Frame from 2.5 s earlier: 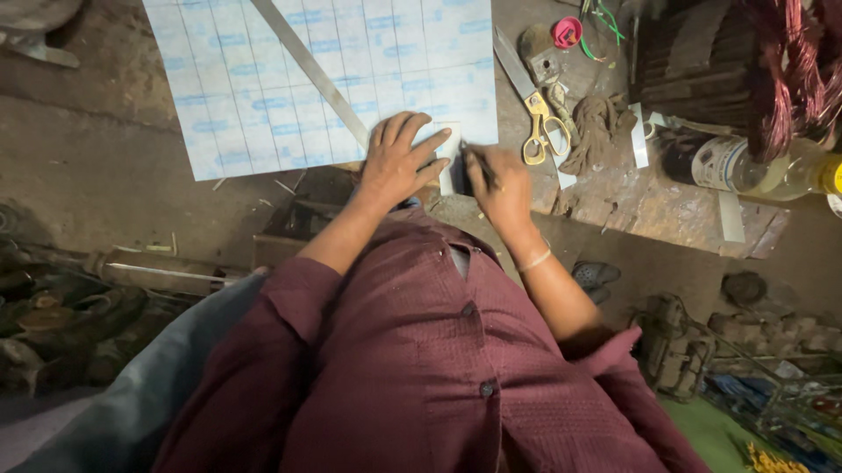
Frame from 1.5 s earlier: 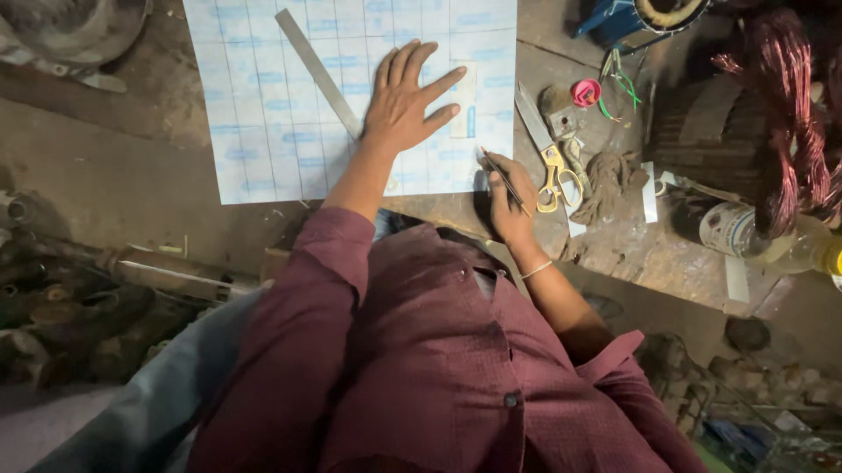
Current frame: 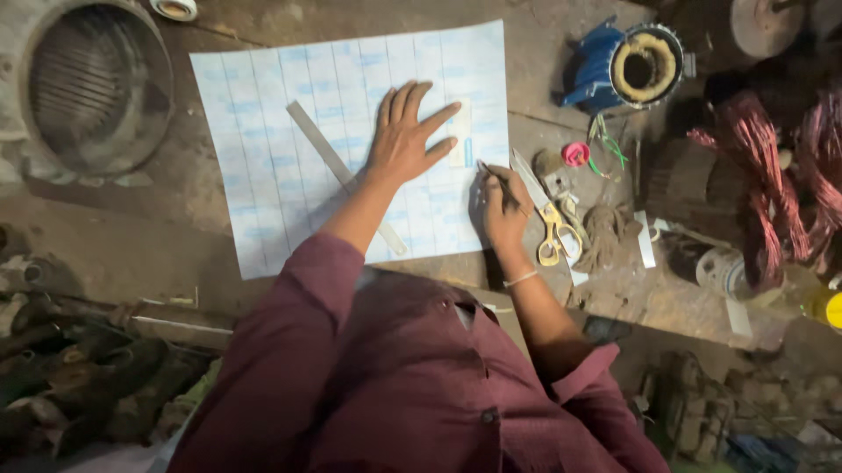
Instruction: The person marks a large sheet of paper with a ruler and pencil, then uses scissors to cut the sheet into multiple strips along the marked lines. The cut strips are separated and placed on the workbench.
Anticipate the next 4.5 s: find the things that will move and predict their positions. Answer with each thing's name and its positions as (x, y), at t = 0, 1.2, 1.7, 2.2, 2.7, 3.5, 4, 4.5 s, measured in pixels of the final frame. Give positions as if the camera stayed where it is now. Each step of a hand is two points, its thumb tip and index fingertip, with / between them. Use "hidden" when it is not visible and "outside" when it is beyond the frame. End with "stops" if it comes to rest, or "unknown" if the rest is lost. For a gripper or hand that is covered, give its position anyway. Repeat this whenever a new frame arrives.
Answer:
steel ruler: (346, 177) (346, 177) (346, 177) (346, 173) (462, 113) stops
pencil: (501, 185) (495, 66) (490, 54) (510, 203) (497, 209) stops
small rectangular paper template: (460, 134) (460, 73) (464, 71) (535, 112) stops
left hand: (454, 140)/(456, 104) (450, 70)/(453, 30) (451, 71)/(455, 27) (371, 189)/(334, 147) (470, 154)/(458, 73) (468, 154)/(459, 61) (467, 151)/(458, 63) (460, 156)/(460, 60)
right hand: (495, 177)/(491, 170) (484, 54)/(484, 43) (477, 48)/(475, 30) (514, 195)/(509, 171) (479, 208)/(489, 191) (482, 205)/(486, 188) stops

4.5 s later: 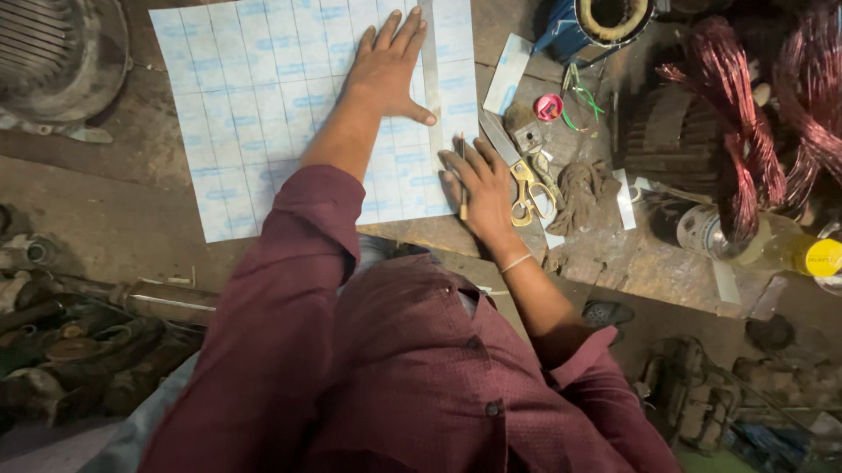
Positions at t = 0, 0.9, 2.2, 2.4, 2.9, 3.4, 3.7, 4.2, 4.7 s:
steel ruler: (432, 79) (424, 83) (436, 160) (435, 160) stops
pencil: (463, 177) (444, 46) (473, 239) (472, 238) (472, 237) (472, 236) (483, 225) (465, 242) (464, 219)
left hand: (428, 127)/(422, 22) (425, 138)/(418, 36) (434, 205)/(425, 111) stops
right hand: (448, 177)/(446, 155) (437, 43)/(439, 30) (448, 245)/(463, 217) (447, 247)/(462, 218) (448, 246)/(462, 217) (447, 246)/(461, 217) (475, 226)/(474, 208) (459, 242)/(455, 225) (455, 213)/(456, 202)

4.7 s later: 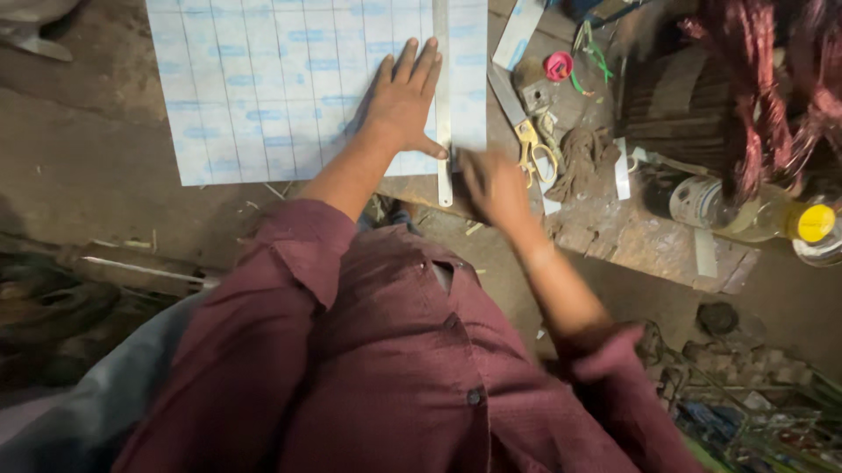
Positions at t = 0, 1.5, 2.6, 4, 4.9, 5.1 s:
steel ruler: (443, 99) (290, 56) stops
pencil: (472, 168) (460, 220) (487, 215) (488, 177) (478, 77) (482, 56)
small rectangular paper template: (517, 33) (452, 170) (447, 188) (447, 78) (446, 73) (445, 68)
left hand: (440, 159)/(435, 54) (387, 159)/(392, 149) (443, 205)/(444, 174) (441, 87)/(444, 51) (439, 80)/(443, 39) (438, 83)/(442, 44)
right hand: (463, 161)/(465, 150) (457, 226)/(446, 208) (477, 209)/(482, 204) (478, 168)/(481, 160) (469, 61)/(471, 51) (473, 53)/(477, 46)

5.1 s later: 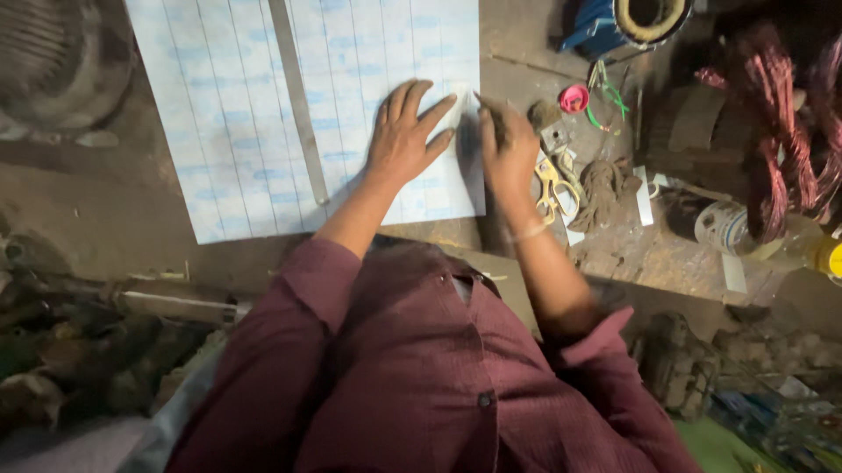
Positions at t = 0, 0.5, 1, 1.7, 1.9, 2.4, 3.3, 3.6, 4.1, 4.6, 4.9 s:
steel ruler: (299, 102) (299, 102) (299, 102) (299, 102) (299, 102) (362, 108) (458, 74) stops
pencil: (491, 113) (488, 157) (492, 146) (492, 6) (464, 18) (488, 168) (489, 166) (488, 164) (489, 164) (489, 166) (511, 116)
small rectangular paper template: (454, 116) (455, 25) (457, 31) (457, 26) (446, 29) (531, 63) stops
left hand: (448, 135)/(451, 98) (447, 32)/outside (449, 33)/outside (450, 37)/outside (439, 37)/outside (373, 132)/(372, 80) (459, 111)/(460, 8) (459, 111)/(461, 8) (459, 113)/(459, 8) (459, 112)/(459, 12) (458, 114)/(458, 17)
right hand: (483, 111)/(485, 102) (481, 152)/(486, 140) (485, 140)/(488, 129) (483, 10)/outside (468, 50)/(465, 18) (485, 177)/(478, 152) (476, 172)/(477, 151) (475, 172)/(476, 152) (475, 171)/(477, 151) (477, 170)/(477, 150) (504, 119)/(507, 112)

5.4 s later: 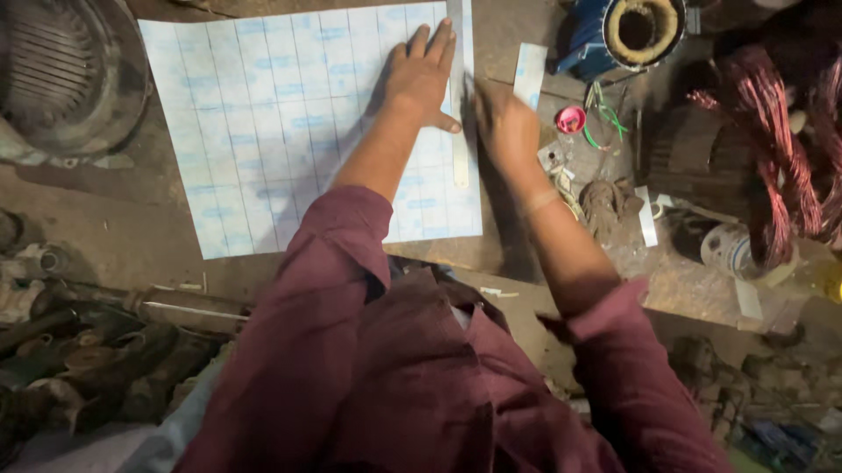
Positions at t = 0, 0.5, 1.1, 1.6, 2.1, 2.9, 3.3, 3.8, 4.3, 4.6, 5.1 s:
steel ruler: (458, 92) (466, 98) (470, 179) (470, 179) (470, 180) (469, 179) (468, 181) (464, 183) (465, 178) (493, 177) (543, 192)
pencil: (478, 97) (503, 184) (504, 254) (502, 253) (503, 253) (521, 248) (500, 229) (513, 158) (498, 259) (571, 234) (606, 214)
left hand: (453, 137)/(450, 38) (458, 129)/(454, 29) (465, 219)/(460, 129) (464, 221)/(459, 131) (463, 222)/(459, 132) (465, 224)/(457, 134) (463, 223)/(456, 133) (461, 223)/(454, 134) (463, 219)/(458, 128) (489, 216)/(481, 130) (427, 207)/(412, 184)
right hand: (477, 103)/(476, 80) (494, 186)/(494, 172) (485, 263)/(504, 237) (480, 268)/(503, 238) (479, 269)/(504, 239) (514, 253)/(520, 238) (491, 235)/(494, 224) (494, 162)/(498, 155) (487, 260)/(486, 246) (554, 243)/(568, 246) (577, 236)/(591, 223)

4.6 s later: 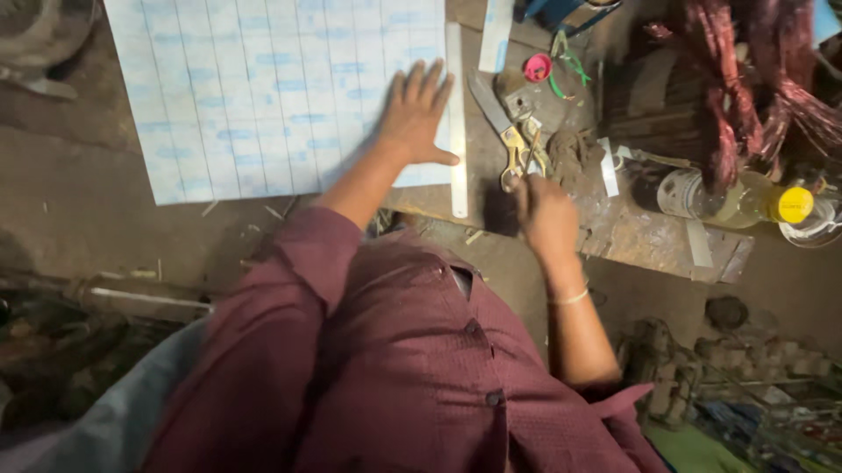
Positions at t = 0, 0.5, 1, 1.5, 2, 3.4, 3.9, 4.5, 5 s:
large white paper sheet with blue print: (283, 71) (283, 71) (315, 84) (309, 90) (307, 114) stops
steel ruler: (457, 121) (504, 127) stops
pencil: (530, 184) (563, 165) (596, 146) stops
brass-handled scissors: (512, 139) (512, 139) (525, 155) (470, 269) (454, 248) (451, 249) (451, 232) (448, 210) (444, 189)
left hand: (453, 166)/(446, 78) (392, 145)/(378, 121) (252, 173)/(226, 187) (350, 130)/(328, 100) stops
right hand: (514, 182)/(528, 187) (536, 185)/(549, 170) (520, 175)/(531, 176) (473, 280)/(469, 297) (460, 262)/(458, 277) (451, 270)/(461, 285) (451, 252)/(460, 267) (450, 235)/(458, 253) (448, 214)/(454, 232)

